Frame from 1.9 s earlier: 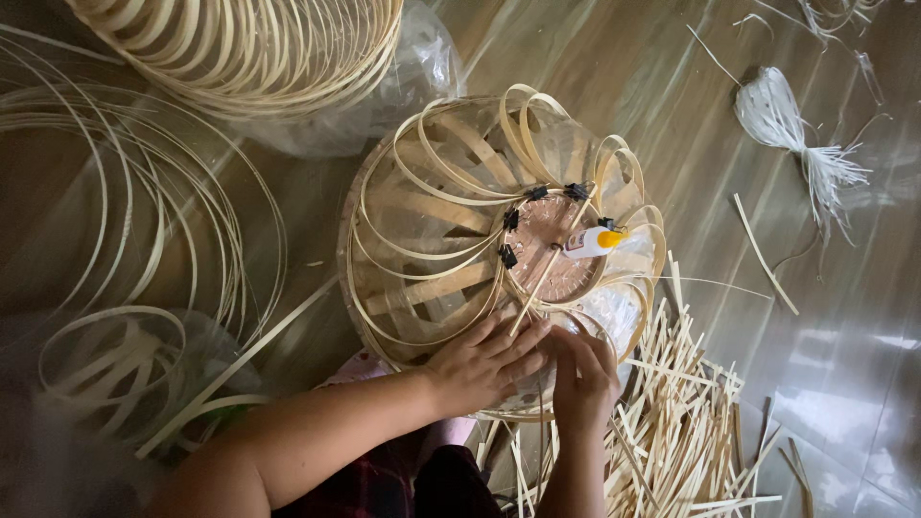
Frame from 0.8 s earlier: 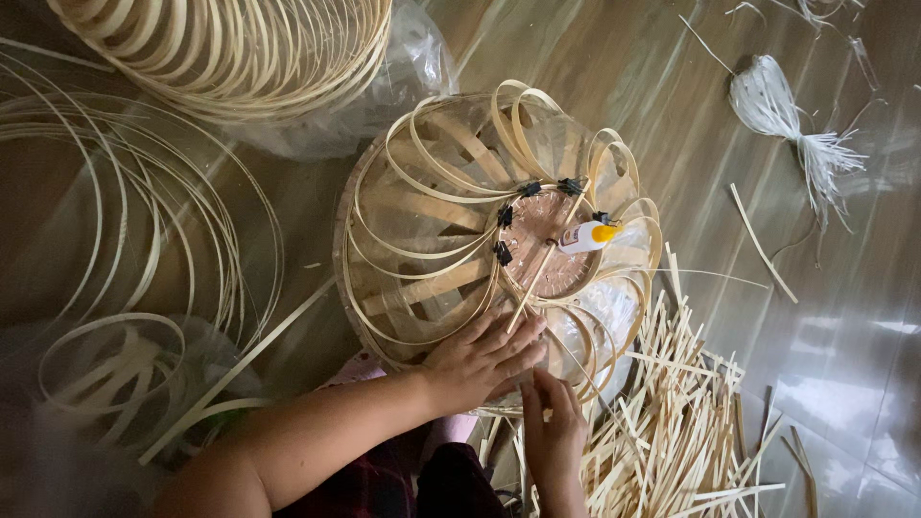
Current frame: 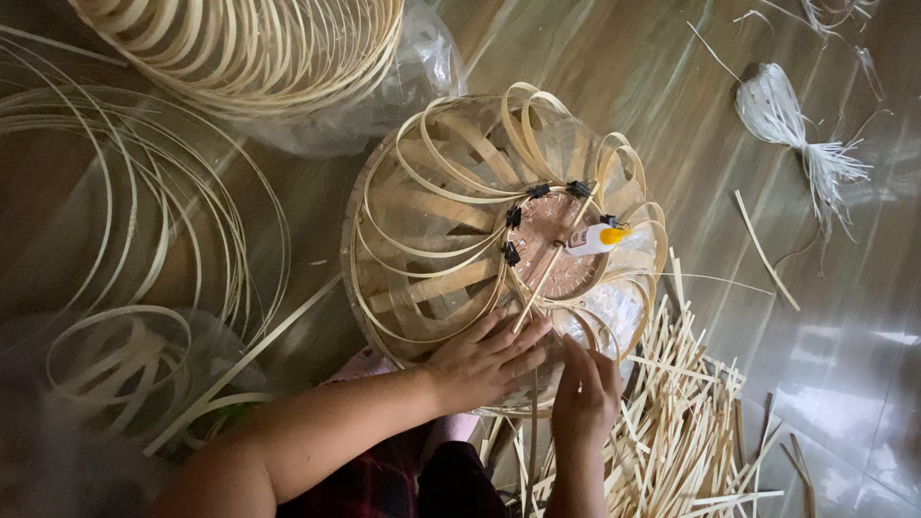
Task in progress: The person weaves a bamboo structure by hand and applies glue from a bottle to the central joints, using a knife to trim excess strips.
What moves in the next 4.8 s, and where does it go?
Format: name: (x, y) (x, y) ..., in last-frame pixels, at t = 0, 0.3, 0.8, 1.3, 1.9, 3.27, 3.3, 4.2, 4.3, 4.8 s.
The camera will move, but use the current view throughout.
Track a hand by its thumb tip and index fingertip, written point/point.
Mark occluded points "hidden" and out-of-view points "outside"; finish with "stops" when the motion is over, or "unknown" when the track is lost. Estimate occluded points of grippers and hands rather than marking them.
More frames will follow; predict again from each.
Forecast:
white glue bottle with yellow cap: (597, 239) (597, 239) (597, 239) (615, 319) (573, 347) (566, 338) (569, 339) (566, 338) (565, 339) (607, 305)
right hand: (572, 352)/(567, 342) (572, 355)/(566, 342) (587, 290)/(622, 268) (592, 320)/(617, 317) (557, 352)/(591, 335) (553, 336)/(584, 325) (555, 336)/(586, 326) (553, 337)/(584, 329) (554, 341)/(585, 331) (590, 314)/(603, 297)

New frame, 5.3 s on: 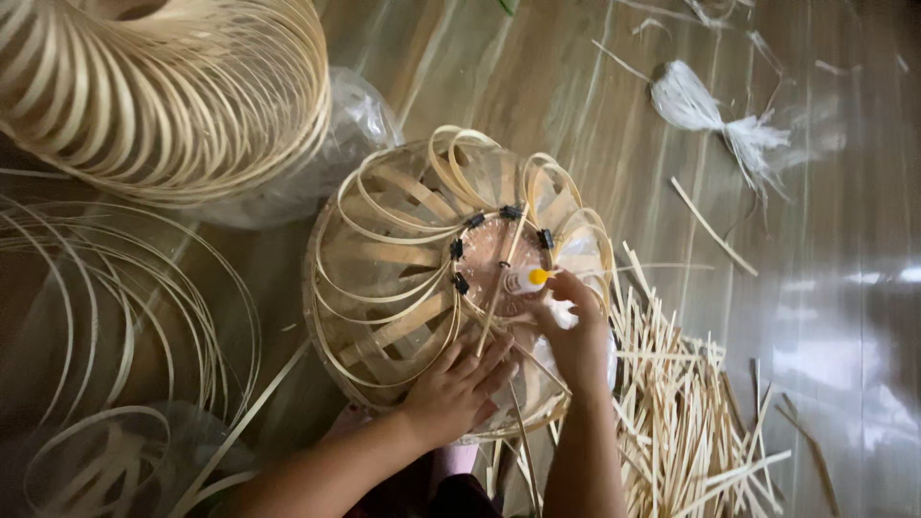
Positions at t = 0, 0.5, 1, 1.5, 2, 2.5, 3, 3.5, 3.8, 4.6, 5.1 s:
white glue bottle with yellow cap: (525, 281) (550, 258) stops
black binder clip: (545, 239) (545, 239) (633, 239) (488, 289) (479, 288) (510, 285) stops
wooden-handled knife: hidden hidden hidden hidden hidden hidden (522, 470) (522, 470) (515, 465) (502, 457) (552, 477)
long thin bamboo strip: (520, 422) (525, 436) (526, 426) (531, 408) (534, 400) (529, 399) (549, 415) (567, 422) (544, 408) (608, 356) (608, 356)
left hand: (491, 406)/(514, 358) (498, 406)/(512, 361) (501, 410)/(518, 362) (505, 394)/(512, 353) (511, 394)/(520, 355) (512, 391)/(522, 340) (519, 382)/(535, 337) (521, 387)/(555, 353) (440, 417)/(457, 397) (377, 378)/(377, 375) (404, 371)/(406, 368)
right hand: (537, 309)/(558, 277) (554, 263)/(574, 239) (642, 250)/(642, 246) (496, 295)/(503, 288) (478, 289)/(491, 281) (558, 425)/(553, 423) (550, 411)/(527, 412) outside/(553, 509) outside/(498, 517) (493, 459)/(510, 458) (525, 482)/(538, 463)

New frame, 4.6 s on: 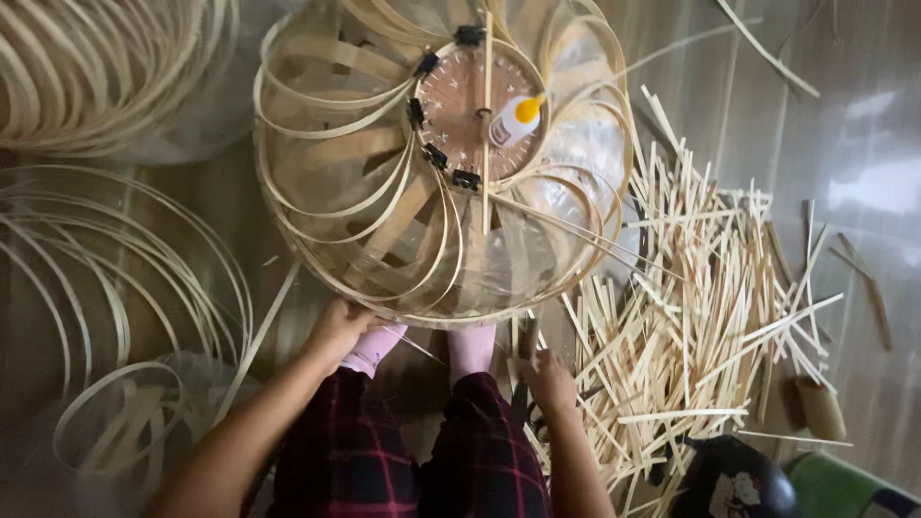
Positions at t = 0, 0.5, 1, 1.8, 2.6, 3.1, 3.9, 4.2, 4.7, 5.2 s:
wooden-handled knife: (527, 353) (576, 365) (529, 388) (503, 385) (476, 358) (463, 305) (437, 332) (429, 306) (421, 293) (488, 406)
long thin bamboo strip: (604, 245) (604, 245) (604, 245) (604, 245) (604, 245) (604, 245) (626, 243) (486, 270) (475, 238) (480, 241)
left hand: (377, 306)/(378, 303) (401, 294)/(405, 290) (404, 302)/(409, 295) (407, 302)/(411, 296) (394, 309)/(390, 303) (387, 314)/(390, 311) (468, 326)/(490, 323) (458, 294)/(479, 288) (451, 276)/(467, 265) (516, 413)/(540, 418)
right hand: (516, 358)/(535, 352) (547, 376)/(559, 355) (471, 369)/(496, 357) (446, 363)/(467, 349) (426, 349)/(437, 335) (421, 321)/(425, 307) (634, 280)/(648, 271) (495, 335)/(498, 327) (469, 307)/(480, 306) (484, 298)/(474, 293)

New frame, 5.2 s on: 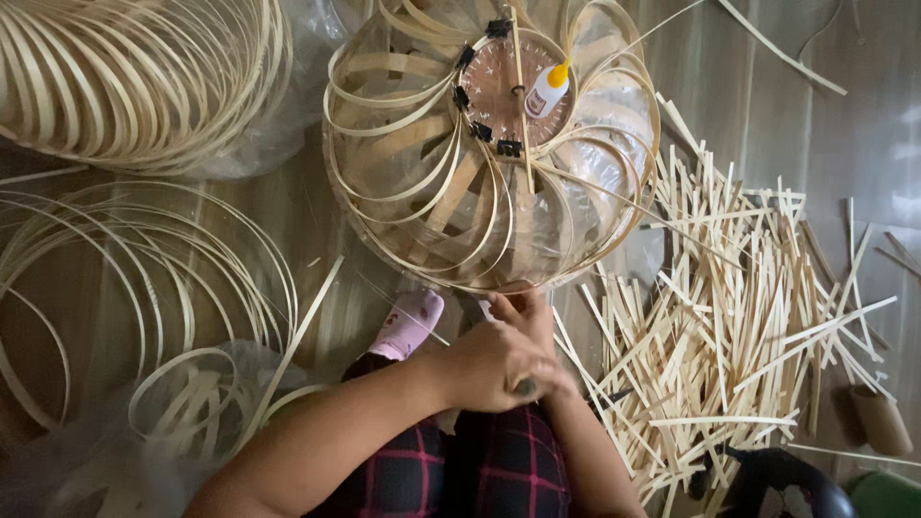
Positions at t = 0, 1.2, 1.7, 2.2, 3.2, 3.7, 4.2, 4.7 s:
wooden-handled knife: (518, 377) (547, 340) (567, 355) (548, 334) (514, 307) (511, 293) (523, 302) (501, 332)
left hand: (544, 377)/(567, 380) (451, 311)/(456, 294) (429, 314)/(452, 284) (426, 310)/(453, 279) (556, 296)/(574, 288) (557, 274)/(570, 264) (568, 293)/(589, 284) (571, 329)/(589, 320)
right hand: (514, 290)/(504, 287) (519, 318)/(515, 311) (529, 337)/(531, 327) (504, 315)/(510, 308) (649, 287)/(654, 283) (529, 294)/(532, 294) (528, 288)/(526, 287) (513, 302)/(516, 296)

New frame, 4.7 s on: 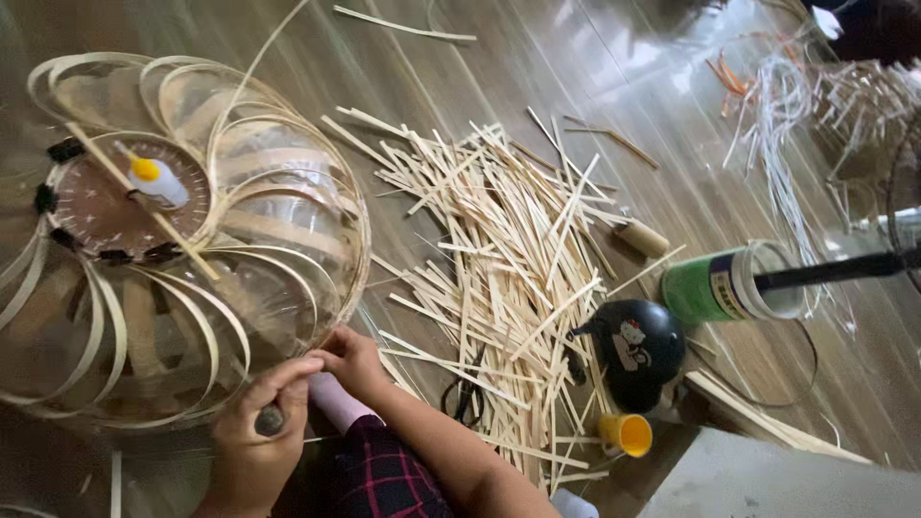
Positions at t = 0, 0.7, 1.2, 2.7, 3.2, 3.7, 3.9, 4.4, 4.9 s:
round woven bamboo frame on mold: (158, 242) (158, 242) (158, 242) (158, 242) (129, 233) (132, 232) (134, 260) (143, 268) (164, 297)
wooden-handled knife: (269, 419) (357, 339) (370, 349) (383, 398) stops
left hand: (310, 378)/(318, 360) (316, 395)/(305, 343) (244, 449)/(241, 403) (227, 454)/(214, 408) (220, 448)/(231, 400) (192, 461)/(221, 405) (138, 483)/(127, 446) (128, 493)/(62, 463) (52, 511)/outside
right hand: (313, 356)/(315, 347) (333, 349)/(329, 343) (345, 356)/(346, 345) (366, 312)/(367, 302) (361, 268)/(363, 261) (355, 277)/(337, 283) (328, 354)/(313, 358) (355, 304)/(344, 308) (360, 403)/(357, 403)

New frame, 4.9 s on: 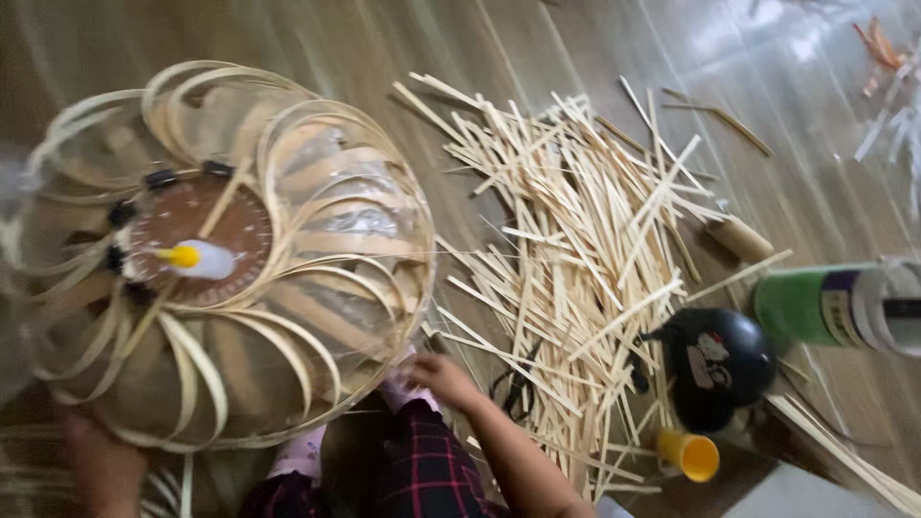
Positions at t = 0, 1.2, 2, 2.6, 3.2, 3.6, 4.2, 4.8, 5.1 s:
round woven bamboo frame on mold: (223, 256) (209, 256) (209, 256) (213, 256) (187, 266) (176, 292) (160, 288) (134, 292) (134, 292)
thin bamboo strip: hidden hidden hidden hidden (537, 232) (477, 251) (364, 286) (312, 292) (311, 294)
left hand: (135, 439)/(70, 415) (176, 490)/(131, 484) (106, 491)/(69, 491) (281, 352)/(245, 309) (276, 356)/(236, 311) (254, 354)/(202, 321) (262, 345)/(219, 312) (246, 346)/(206, 313) (246, 351)/(209, 313)
right hand: (406, 372)/(403, 370) (490, 291)/(495, 286) (469, 315)/(479, 295) (467, 323)/(474, 306) (523, 268)/(516, 249) (457, 287)/(444, 266) (421, 291)/(399, 285) (342, 289)/(294, 273) (332, 286)/(290, 279)

